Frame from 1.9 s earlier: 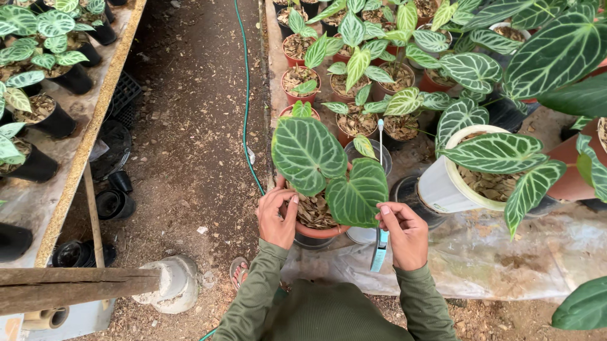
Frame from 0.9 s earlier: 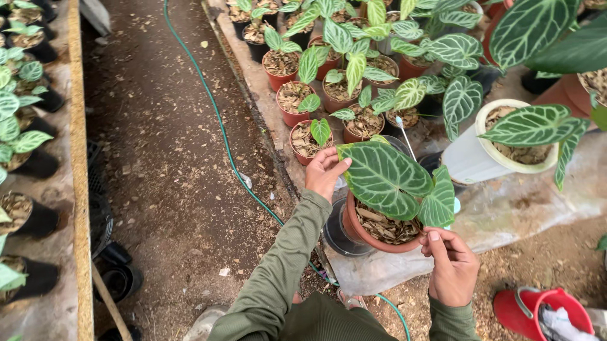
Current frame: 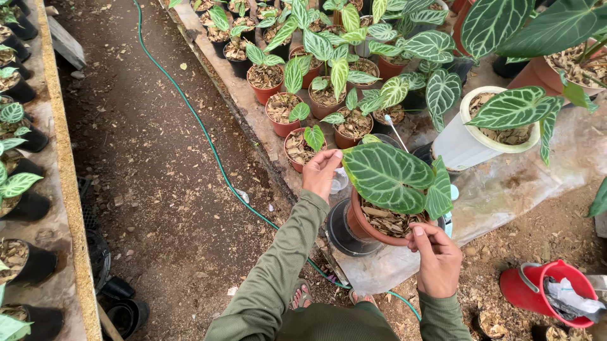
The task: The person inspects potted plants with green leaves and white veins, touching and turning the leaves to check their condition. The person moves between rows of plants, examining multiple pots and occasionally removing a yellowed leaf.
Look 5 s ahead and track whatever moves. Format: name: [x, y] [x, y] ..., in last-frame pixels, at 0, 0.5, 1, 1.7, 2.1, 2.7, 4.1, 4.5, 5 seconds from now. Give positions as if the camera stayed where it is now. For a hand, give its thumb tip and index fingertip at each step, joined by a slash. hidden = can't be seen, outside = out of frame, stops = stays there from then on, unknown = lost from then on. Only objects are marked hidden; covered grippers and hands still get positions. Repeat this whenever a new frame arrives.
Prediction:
left hand: [338, 155]/[340, 151] [359, 187]/[356, 175] [358, 174]/[359, 181] [337, 202]/[348, 208] [331, 220]/[337, 220] [283, 248]/[288, 243] outside outside outside
right hand: [418, 231]/[413, 225] [415, 229]/[410, 223] [415, 229]/[410, 224] [408, 226]/[402, 221] [382, 229]/[377, 225] [357, 235]/[350, 234] [144, 273]/[141, 276] [103, 289]/[102, 294] [50, 310]/[50, 315]

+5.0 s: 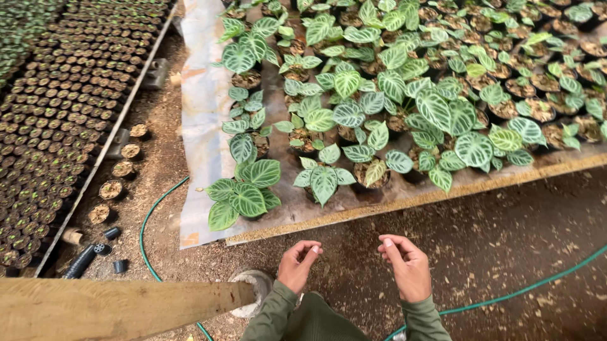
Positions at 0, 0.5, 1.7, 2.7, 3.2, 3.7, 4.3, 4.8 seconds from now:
left hand: [317, 248]/[321, 245] [322, 244]/[322, 240] [324, 219]/[326, 217] [344, 224]/[348, 219] [409, 260]/[415, 255] [488, 330]/[498, 326] outside outside
right hand: [388, 242]/[381, 237] [371, 247]/[369, 235] [352, 242]/[355, 233] [380, 241]/[384, 234] [450, 296]/[457, 290] outside outside outside

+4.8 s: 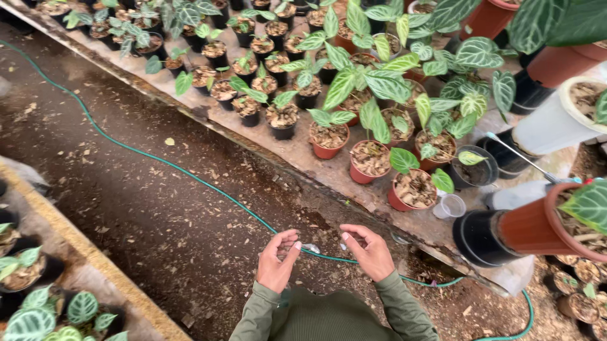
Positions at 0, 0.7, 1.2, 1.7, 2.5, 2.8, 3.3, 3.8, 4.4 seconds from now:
left hand: [298, 245]/[295, 232] [270, 246]/[265, 235] [256, 245]/[251, 235] [239, 229]/[233, 222] [240, 184]/[234, 179] [233, 176]/[228, 171] [210, 151]/[206, 148] [174, 132]/[170, 128] [156, 121]/[154, 119]
right hand: [345, 238]/[342, 228] [315, 230]/[311, 221] [314, 206]/[302, 214] [275, 194]/[269, 193] [274, 163]/[270, 162] [270, 156]/[266, 156] [249, 139]/[246, 140] [202, 118]/[199, 118] [211, 69]/[211, 70]

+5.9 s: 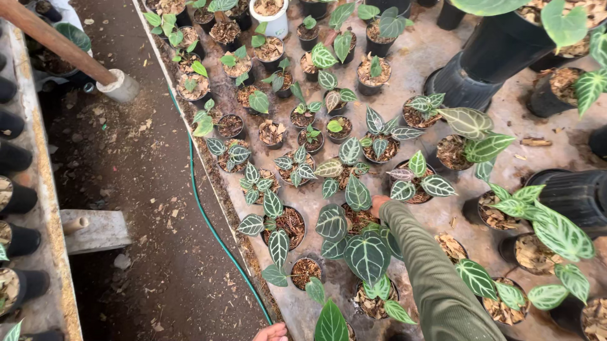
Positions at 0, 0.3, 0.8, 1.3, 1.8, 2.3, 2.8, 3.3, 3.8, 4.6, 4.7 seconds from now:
black pot with dark white-veined anthurium: [358, 224] [360, 232] [349, 224] [350, 228] [322, 291] [314, 279] [289, 284] [277, 280] [275, 275] [278, 270] [278, 268]
left hand: [298, 326]/[292, 307] [296, 328]/[291, 311] [287, 334]/[285, 320] outside/[297, 324] outside outside outside outside outside outside outside
right hand: [372, 208]/[374, 203] [374, 213]/[371, 204] [373, 221]/[370, 208] [392, 235]/[384, 230] [376, 288]/[363, 269] [357, 303]/[336, 299] [329, 308]/[310, 296] [323, 306]/[304, 305] [319, 311]/[303, 311] [324, 307]/[309, 305] [330, 306]/[316, 303]

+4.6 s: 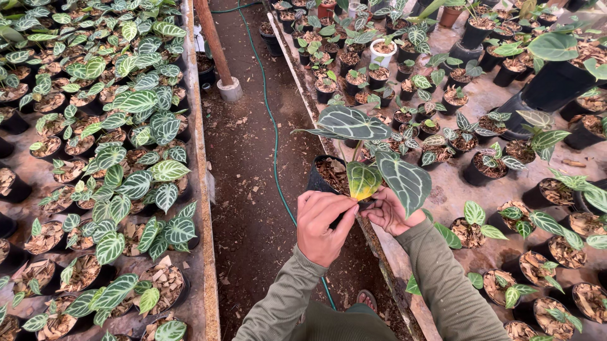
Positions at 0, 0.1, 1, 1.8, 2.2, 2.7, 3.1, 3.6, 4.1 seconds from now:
black pot with dark white-veined anthurium: [345, 172] [345, 172] [366, 177] [392, 187] [409, 190] [419, 185] [415, 179] [413, 179] [417, 184]
left hand: [355, 209]/[352, 202] [354, 208]/[351, 201] [348, 217]/[345, 209] [337, 219]/[337, 212] [349, 217]/[349, 210] [383, 200]/[381, 194] [395, 179]/[394, 170] [369, 157]/[370, 151] [346, 150]/[347, 145]
right hand: [379, 194]/[368, 194] [383, 193]/[372, 194] [398, 195]/[389, 190] [406, 208]/[415, 198] [423, 213]/[429, 206] [435, 206]/[442, 199] [427, 200]/[439, 196] [417, 199]/[431, 195] [415, 202]/[437, 206]

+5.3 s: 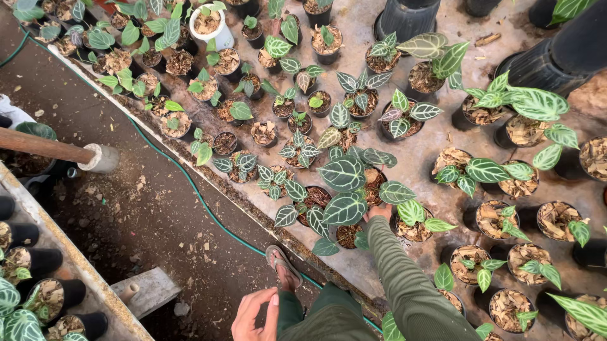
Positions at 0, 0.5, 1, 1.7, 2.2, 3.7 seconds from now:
black pot with dark white-veined anthurium: [361, 189] [366, 188] [370, 197] [373, 206] stops
left hand: [275, 297]/[273, 291] [274, 305]/[273, 301] [283, 304]/[281, 298] [301, 301]/[299, 293] [297, 286]/[298, 284] [352, 308]/[356, 296]
right hand: [375, 209]/[391, 199] [379, 207]/[394, 200] [381, 210]/[380, 211] [384, 223]/[381, 215] [370, 240]/[365, 232] [418, 313]/[413, 300]

